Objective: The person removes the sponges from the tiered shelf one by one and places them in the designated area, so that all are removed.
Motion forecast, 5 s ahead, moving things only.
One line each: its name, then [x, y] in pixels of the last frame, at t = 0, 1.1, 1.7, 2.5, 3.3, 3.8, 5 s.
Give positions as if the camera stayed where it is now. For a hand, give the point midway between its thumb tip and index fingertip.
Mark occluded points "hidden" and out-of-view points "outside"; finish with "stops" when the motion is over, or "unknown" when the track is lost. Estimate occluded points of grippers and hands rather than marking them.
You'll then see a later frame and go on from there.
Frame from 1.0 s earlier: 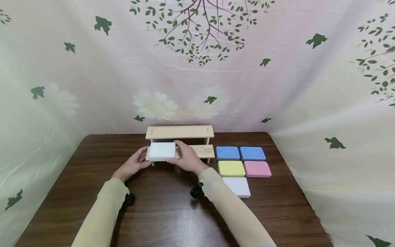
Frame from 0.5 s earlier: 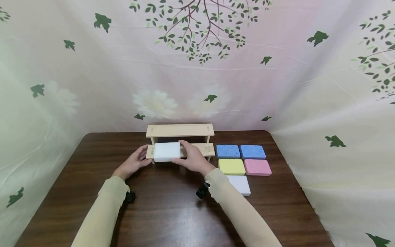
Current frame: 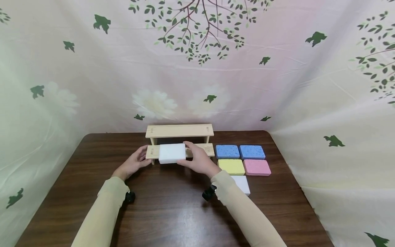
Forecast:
white sponge: [172, 153] [187, 159] [197, 162] [206, 165] [217, 167] [227, 167] [253, 168]
right hand: [182, 152] [197, 158] [206, 161] [216, 164] [226, 168] [238, 168] [265, 170]

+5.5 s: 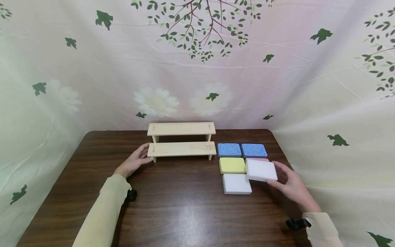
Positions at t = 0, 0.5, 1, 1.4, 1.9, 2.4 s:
white sponge: [262, 170] [267, 174] [267, 180] [266, 182] stops
right hand: [274, 172] [280, 177] [279, 181] [278, 183] stops

